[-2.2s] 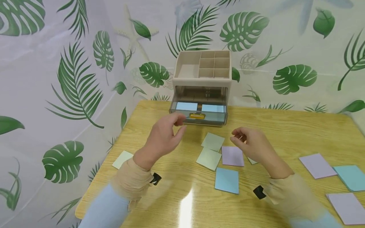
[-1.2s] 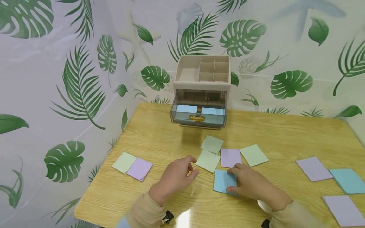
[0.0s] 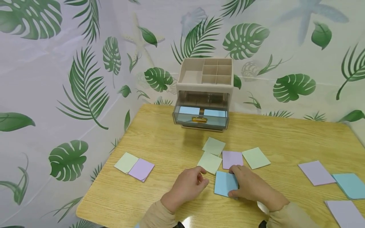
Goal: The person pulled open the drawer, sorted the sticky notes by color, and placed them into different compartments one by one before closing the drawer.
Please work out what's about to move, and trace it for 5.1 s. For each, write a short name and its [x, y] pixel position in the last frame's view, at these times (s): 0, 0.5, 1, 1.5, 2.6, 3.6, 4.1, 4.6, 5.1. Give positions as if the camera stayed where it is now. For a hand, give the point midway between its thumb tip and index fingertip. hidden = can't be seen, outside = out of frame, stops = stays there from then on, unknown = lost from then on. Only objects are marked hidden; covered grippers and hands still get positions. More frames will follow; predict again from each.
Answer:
blue sticky note pad: [226, 184] [226, 185] [221, 181] [217, 174] [215, 161] [216, 126] [207, 100] [199, 99] [194, 103]
left hand: [211, 172] [213, 173] [215, 173] [213, 171] [210, 165] [179, 118] [181, 107] [184, 111] [184, 112]
right hand: [230, 178] [229, 172] [224, 169] [222, 161] [223, 152] [225, 117] [216, 94] [207, 92] [202, 96]

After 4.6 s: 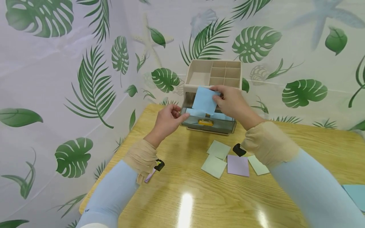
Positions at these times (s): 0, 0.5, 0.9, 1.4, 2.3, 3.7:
blue sticky note pad: [206, 101] [201, 105] [199, 108] [196, 112] stops
right hand: [214, 94] [209, 98] [208, 102] [206, 108] [203, 112] [224, 108]

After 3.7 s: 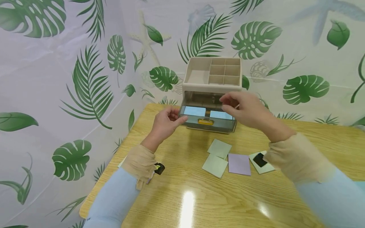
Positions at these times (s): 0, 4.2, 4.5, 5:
blue sticky note pad: [360, 186] [361, 171] [349, 162] [330, 154]
left hand: [189, 116] [188, 125] stops
right hand: [224, 106] [364, 157] [354, 151] [335, 143]

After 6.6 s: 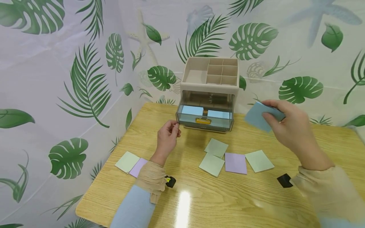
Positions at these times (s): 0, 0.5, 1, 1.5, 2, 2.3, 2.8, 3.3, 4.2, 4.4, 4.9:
blue sticky note pad: [263, 117] [238, 99] [217, 99] [216, 107] [216, 110] [216, 111] [216, 112] [217, 113] [221, 111] stops
left hand: [185, 124] [185, 123] [185, 123] [185, 123] [185, 123] [185, 123] [185, 123] [185, 123] [180, 117] [182, 117] [185, 119]
right hand: [262, 109] [241, 93] [223, 92] [219, 102] [217, 105] [219, 107] [218, 109] [218, 109] [237, 110] [237, 119] [232, 126]

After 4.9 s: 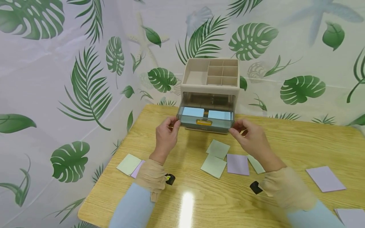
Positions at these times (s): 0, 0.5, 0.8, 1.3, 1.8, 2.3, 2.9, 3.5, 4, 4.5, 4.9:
translucent drawer with yellow handle: [205, 120] [205, 120] [205, 119] [206, 117] [206, 113] [207, 109] [207, 105] [207, 101] stops
left hand: [186, 120] [186, 120] [186, 120] [187, 118] [187, 114] [188, 111] [189, 108] [190, 104] [190, 102] [189, 101] [191, 98]
right hand: [233, 127] [233, 128] [234, 127] [234, 125] [234, 120] [234, 116] [234, 112] [234, 109] [234, 107] stops

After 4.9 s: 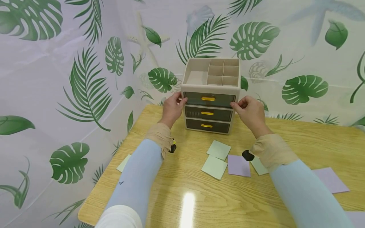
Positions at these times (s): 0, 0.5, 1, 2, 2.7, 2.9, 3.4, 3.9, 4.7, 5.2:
translucent drawer with yellow handle: [208, 113] [208, 113] [208, 113] [208, 114] [208, 114] [208, 115] [208, 118] [208, 122] [207, 129] [207, 131]
right hand: [236, 106] [237, 106] [224, 116] [214, 115] [215, 115] [215, 116] [214, 120] [213, 126] [212, 135] [212, 137]

